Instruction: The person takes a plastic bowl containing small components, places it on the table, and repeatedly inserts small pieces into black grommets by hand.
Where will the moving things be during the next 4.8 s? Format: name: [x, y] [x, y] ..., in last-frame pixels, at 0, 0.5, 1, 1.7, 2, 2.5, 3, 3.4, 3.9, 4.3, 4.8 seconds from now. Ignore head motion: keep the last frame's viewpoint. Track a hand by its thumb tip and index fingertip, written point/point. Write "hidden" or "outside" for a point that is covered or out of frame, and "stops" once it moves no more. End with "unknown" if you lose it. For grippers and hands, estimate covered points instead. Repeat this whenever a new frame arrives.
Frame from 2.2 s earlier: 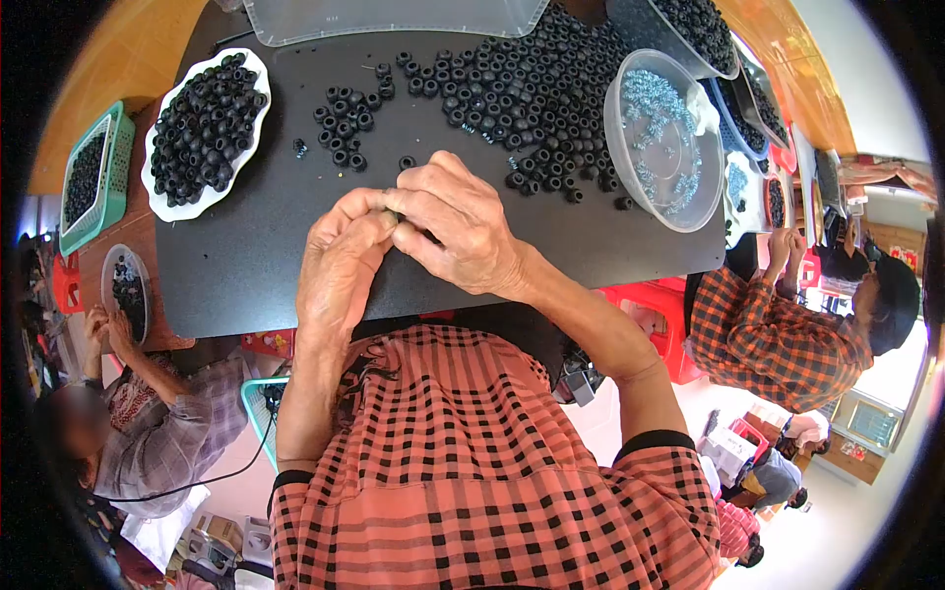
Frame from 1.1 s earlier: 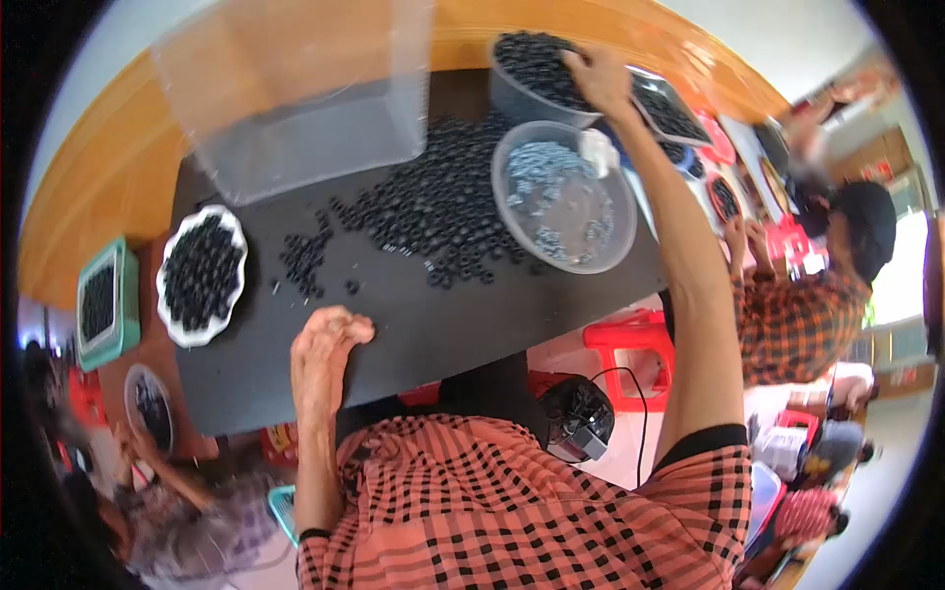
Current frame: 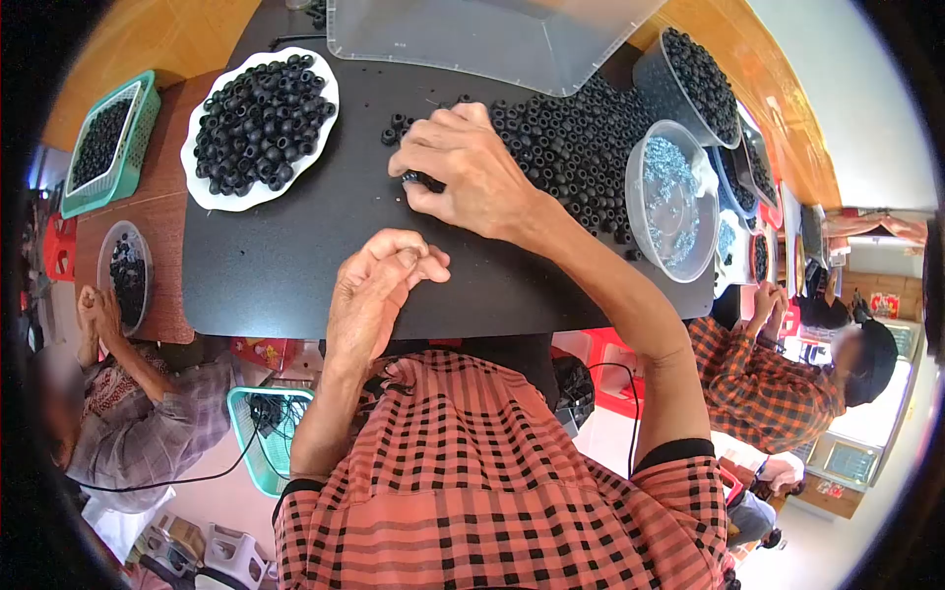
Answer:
black grommet: hidden hidden hidden hidden [438, 239] [455, 231] [424, 238] stops
left hand: [406, 255]/[427, 253] [388, 215]/[408, 213] [390, 220]/[407, 219] [417, 233]/[427, 219] [437, 239]/[439, 219] [448, 239]/[455, 219] [418, 243]/[426, 229] [428, 245]/[434, 233] stops
right hand: [416, 185]/[407, 171] [487, 210]/[485, 189] [395, 144]/[382, 133] [443, 239]/[431, 227] [462, 239]/[452, 230] [480, 231]/[477, 216] [481, 215]/[483, 194] [478, 225]/[475, 206] [496, 185]/[492, 175] [504, 204]/[497, 191] [474, 203]/[482, 196]

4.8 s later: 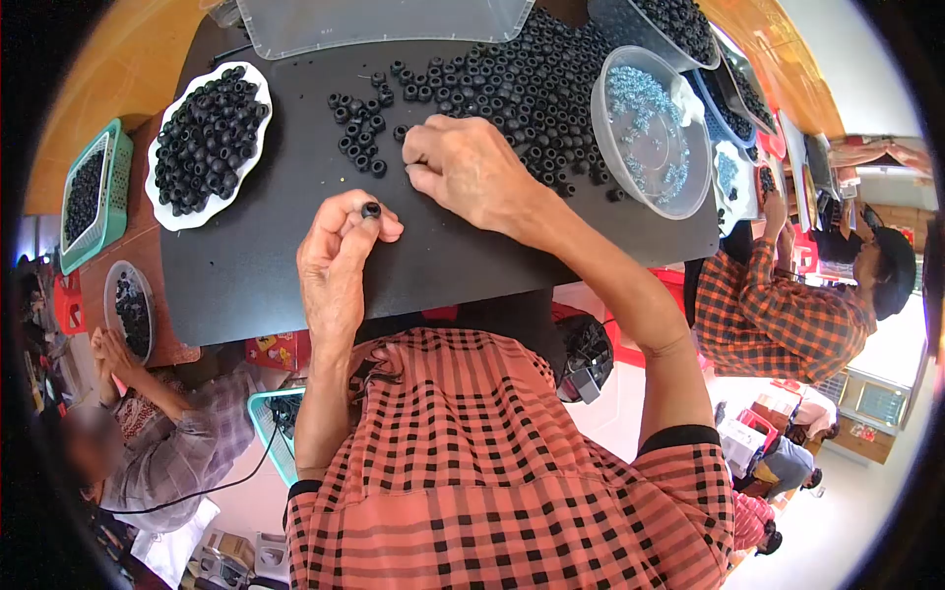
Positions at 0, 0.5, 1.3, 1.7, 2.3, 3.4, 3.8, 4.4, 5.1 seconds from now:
right hand: [416, 166]/[422, 158] [412, 157]/[404, 143] [424, 159]/[422, 149] [420, 171]/[413, 157] [406, 184]/[395, 178] [398, 144]/[392, 126] [429, 128]/[421, 112] [432, 128]/[427, 117] [404, 203]/[381, 198]

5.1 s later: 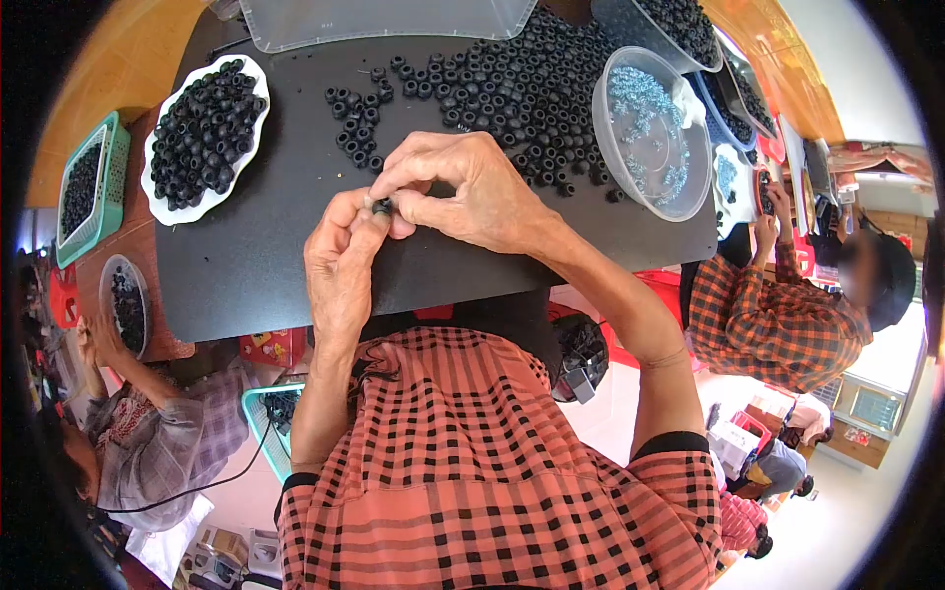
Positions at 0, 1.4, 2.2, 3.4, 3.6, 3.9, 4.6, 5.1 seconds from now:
black grommet: [382, 206] [385, 208] [407, 211] [409, 193] [413, 197] [412, 197] hidden hidden
left hand: [376, 210]/[391, 196] [380, 214]/[391, 201] [387, 211]/[412, 197] [389, 197]/[406, 184] [379, 196]/[400, 186] [355, 193]/[377, 180] [374, 199]/[389, 192] [375, 202]/[396, 199]
right hand: [403, 201]/[380, 195] [402, 216]/[381, 193] [408, 217]/[396, 191] [409, 208]/[410, 167] [411, 210]/[412, 173] [413, 212]/[412, 192] outside [432, 75]/[422, 60]

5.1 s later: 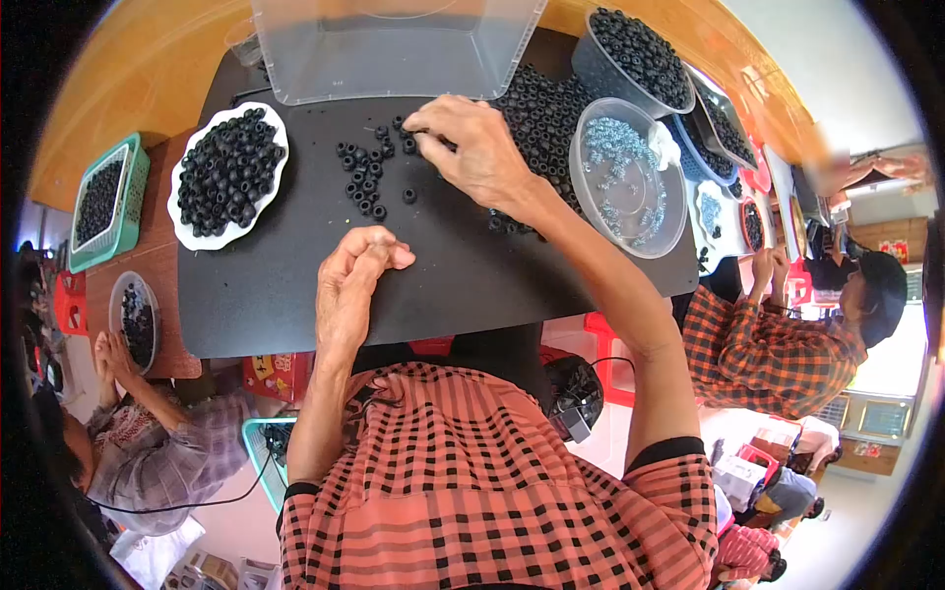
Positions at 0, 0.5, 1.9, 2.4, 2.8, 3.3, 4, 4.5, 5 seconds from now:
left hand: [378, 243]/[395, 241] [376, 248]/[392, 244] [395, 256]/[406, 247] [398, 256]/[410, 250] [401, 255]/[410, 249] [400, 253]/[410, 248] [402, 257]/[412, 247] [390, 255]/[398, 246] [398, 265]/[409, 252]
right hand: [426, 135]/[418, 122] [399, 180]/[388, 163] [463, 202]/[467, 196] [450, 188]/[454, 180] [447, 183]/[448, 176] [446, 188]/[447, 177] [427, 251]/[413, 244] [412, 254]/[413, 250] [392, 145]/[386, 136]

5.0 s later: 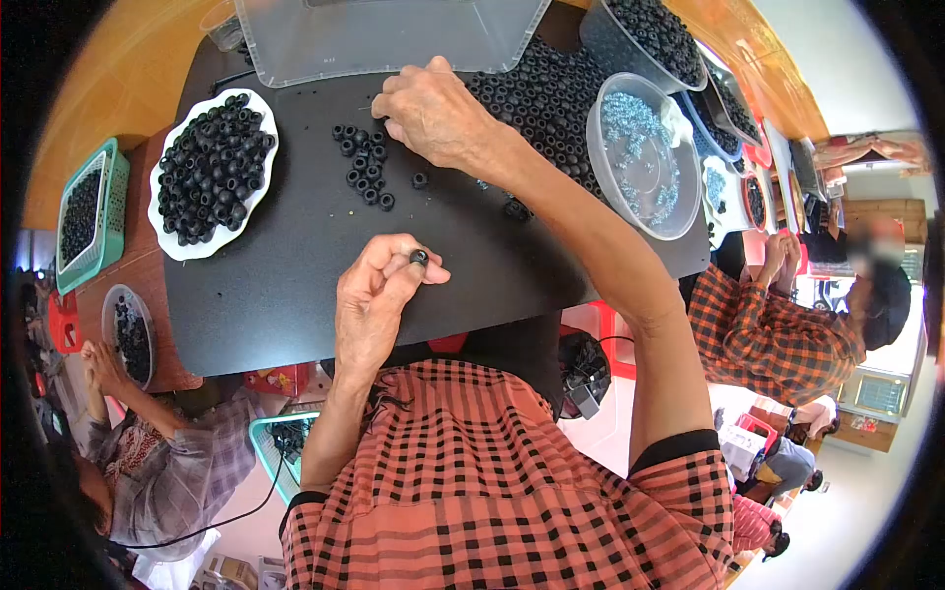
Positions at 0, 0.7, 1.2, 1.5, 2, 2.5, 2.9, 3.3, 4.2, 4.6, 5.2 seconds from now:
right hand: [394, 126]/[387, 116] [428, 252]/[425, 248] [451, 243]/[434, 232] [445, 254]/[434, 241] [432, 257]/[424, 232] [428, 262]/[425, 232] [420, 260]/[413, 236] [418, 261]/[419, 231] [617, 25]/[621, 10] [379, 157]/[368, 149] [373, 149]/[360, 137]

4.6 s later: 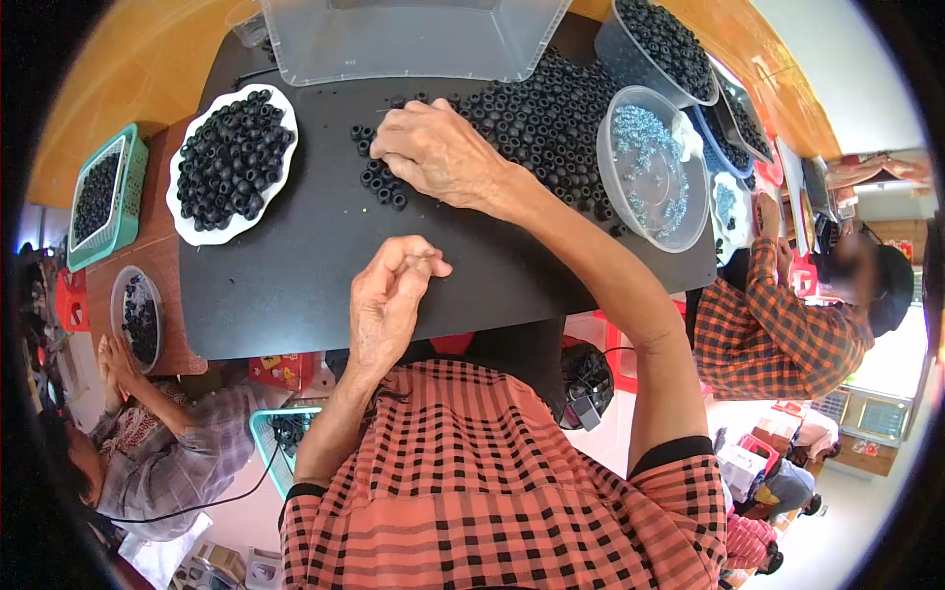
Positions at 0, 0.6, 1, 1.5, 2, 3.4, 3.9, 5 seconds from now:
left hand: [421, 262]/[433, 252] [423, 265]/[435, 258] [424, 262]/[436, 256] [426, 259]/[438, 252] [425, 257]/[438, 252] [417, 258]/[417, 240] [420, 260]/[424, 242] [423, 260]/[425, 247]
right hand: [395, 157]/[386, 148] [391, 149]/[378, 138] [419, 145]/[410, 138] [395, 156]/[387, 145] [387, 153]/[375, 143] [439, 257]/[449, 252] [505, 196]/[492, 180] [446, 247]/[434, 238]

